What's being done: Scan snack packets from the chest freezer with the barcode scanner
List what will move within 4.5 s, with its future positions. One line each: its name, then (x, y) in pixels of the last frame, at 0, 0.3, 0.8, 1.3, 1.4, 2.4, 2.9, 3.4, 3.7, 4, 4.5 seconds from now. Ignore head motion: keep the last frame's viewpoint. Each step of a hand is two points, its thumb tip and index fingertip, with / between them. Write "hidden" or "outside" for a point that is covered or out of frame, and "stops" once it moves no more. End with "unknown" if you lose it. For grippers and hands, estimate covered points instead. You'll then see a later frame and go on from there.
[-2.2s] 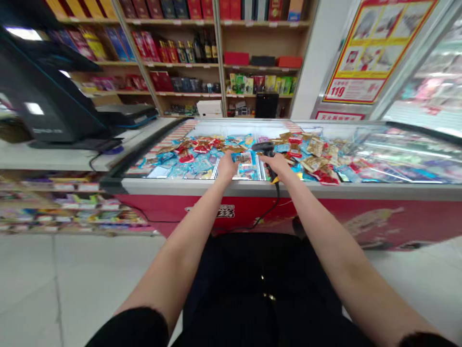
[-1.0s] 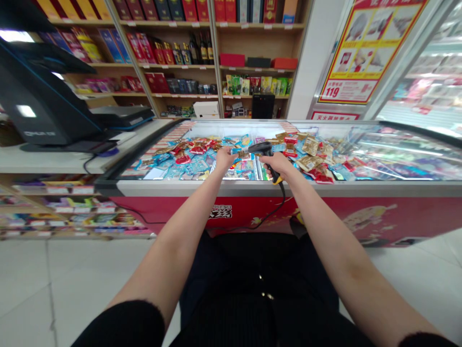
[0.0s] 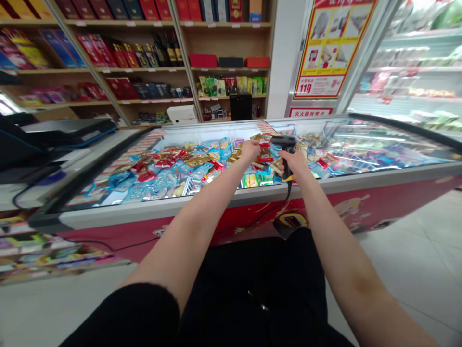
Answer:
black barcode scanner: (287, 149) (276, 152) (252, 158) (244, 158) (242, 159) (242, 160) (240, 158) (240, 158) (242, 160) (242, 160) (244, 157)
gold snack packet: (245, 147) (253, 142) hidden hidden hidden hidden hidden hidden hidden hidden hidden
blue snack packet: hidden hidden hidden hidden hidden hidden (208, 160) (218, 160) (225, 168) (226, 165) (225, 157)
gold snack packet: hidden hidden (203, 161) (204, 163) (205, 166) (201, 185) stops
right hand: (277, 154)/(282, 156) (268, 157)/(271, 160) (246, 164)/(250, 164) (238, 165)/(244, 166) (236, 166)/(241, 166) (235, 167)/(240, 168) (233, 165)/(238, 165) (233, 166)/(238, 167) (234, 168)/(239, 168) (235, 167)/(240, 167) (237, 164)/(242, 165)

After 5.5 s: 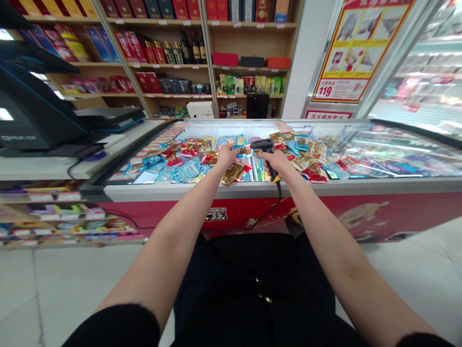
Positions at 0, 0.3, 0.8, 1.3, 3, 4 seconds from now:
black barcode scanner: (266, 150) (269, 150) (297, 145) (303, 148) (260, 153) (264, 151)
blue snack packet: (243, 149) (245, 148) (269, 137) hidden hidden hidden
gold snack packet: (232, 173) (232, 173) hidden hidden (236, 159) (240, 155)
left hand: (239, 150)/(235, 154) (241, 148)/(235, 153) (275, 137)/(267, 137) (269, 146)/(269, 144) (237, 163)/(234, 156) (240, 155)/(233, 146)
right hand: (259, 156)/(264, 158) (262, 155)/(267, 158) (288, 148)/(292, 151) (292, 151)/(298, 155) (253, 155)/(257, 160) (257, 155)/(263, 159)

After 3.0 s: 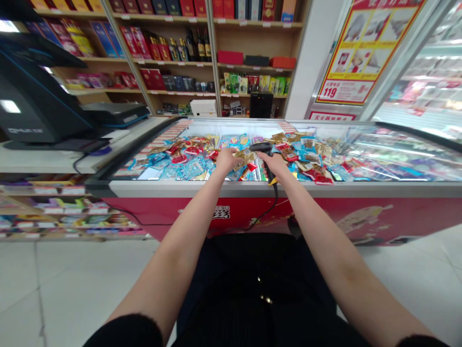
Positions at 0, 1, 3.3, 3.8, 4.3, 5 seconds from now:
black barcode scanner: (266, 152) (269, 151) (305, 152) (260, 154) (245, 158) (248, 159)
gold snack packet: (243, 157) (246, 153) (271, 143) hidden hidden hidden
red snack packet: hidden hidden hidden (227, 158) (223, 153) (218, 142)
left hand: (241, 161)/(238, 155) (244, 154)/(237, 145) (265, 151)/(266, 144) (225, 158)/(222, 151) unknown
right hand: (258, 155)/(263, 159) (263, 154)/(268, 158) (297, 151)/(300, 156) (253, 157)/(258, 161) (238, 162)/(244, 164) (243, 165)/(249, 168)

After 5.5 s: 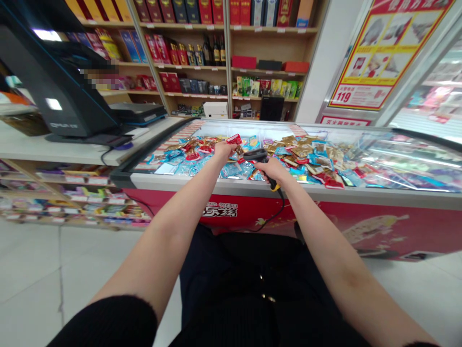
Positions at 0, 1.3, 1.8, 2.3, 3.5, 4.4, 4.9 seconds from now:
black barcode scanner: (260, 159) (278, 159) (265, 159) (263, 161) (272, 157) (278, 158) (277, 157)
red snack packet: (234, 142) (260, 166) stops
gold snack packet: hidden hidden (227, 153) hidden (249, 151) (257, 154) (255, 152)
left hand: (238, 146)/(235, 144) (241, 156)/(241, 151) (238, 159)/(227, 154) unknown
right hand: (254, 165)/(260, 169) (270, 161)/(276, 166) (258, 159)/(261, 165) (257, 162)/(259, 167) (267, 163)/(270, 163) (271, 165)/(277, 168) (271, 162)/(275, 165)

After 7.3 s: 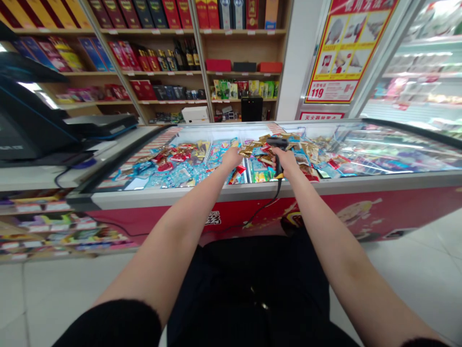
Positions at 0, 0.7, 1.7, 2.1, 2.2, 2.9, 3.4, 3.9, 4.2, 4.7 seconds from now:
black barcode scanner: (279, 148) (246, 156) (239, 153) (239, 154) (239, 154) (239, 155) (240, 155) (245, 150) (250, 149) (264, 150)
light blue snack packet: hidden (217, 161) (221, 155) (222, 155) (222, 154) (222, 156) (223, 156) (232, 149) (233, 148) (238, 150)
left hand: (244, 158)/(242, 152) (215, 162)/(211, 151) (217, 160)/(215, 159) (218, 160)/(216, 159) (218, 160)/(216, 159) (218, 160)/(216, 159) (218, 159)/(217, 158) (226, 153)/(225, 155) (230, 154)/(228, 156) (236, 153)/(233, 151)
right hand: (271, 150)/(274, 154) (240, 159)/(243, 163) (233, 153)/(236, 157) (233, 153)/(235, 158) (233, 153)/(235, 158) (234, 153)/(236, 158) (235, 152)/(236, 158) (240, 147)/(242, 153) (244, 147)/(247, 153) (258, 149)/(260, 154)

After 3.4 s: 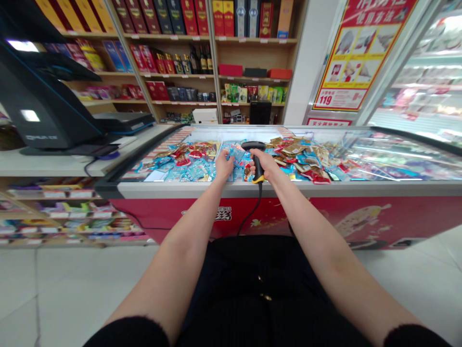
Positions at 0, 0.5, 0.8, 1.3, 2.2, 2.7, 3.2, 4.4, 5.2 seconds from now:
black barcode scanner: (256, 153) (262, 149) (266, 148) (278, 150) (288, 155) (266, 158) (259, 162) (260, 157) (260, 157)
light blue snack packet: (237, 154) (246, 149) (247, 147) (251, 150) hidden hidden hidden hidden hidden
light blue snack packet: hidden hidden hidden hidden hidden hidden (216, 174) (242, 157) (243, 156)
left hand: (232, 157)/(231, 156) (240, 152)/(239, 153) (243, 154)/(242, 154) (250, 152)/(246, 150) (259, 168)/(259, 161) (243, 165)/(234, 156) (219, 181)/(216, 169) (242, 161)/(235, 163) (241, 161)/(236, 163)
right hand: (251, 150)/(253, 156) (257, 146)/(259, 152) (260, 146)/(263, 151) (273, 148)/(275, 153) (283, 152)/(285, 156) (260, 158)/(262, 161) (252, 161)/(255, 165) (254, 155)/(257, 160) (254, 156)/(258, 161)

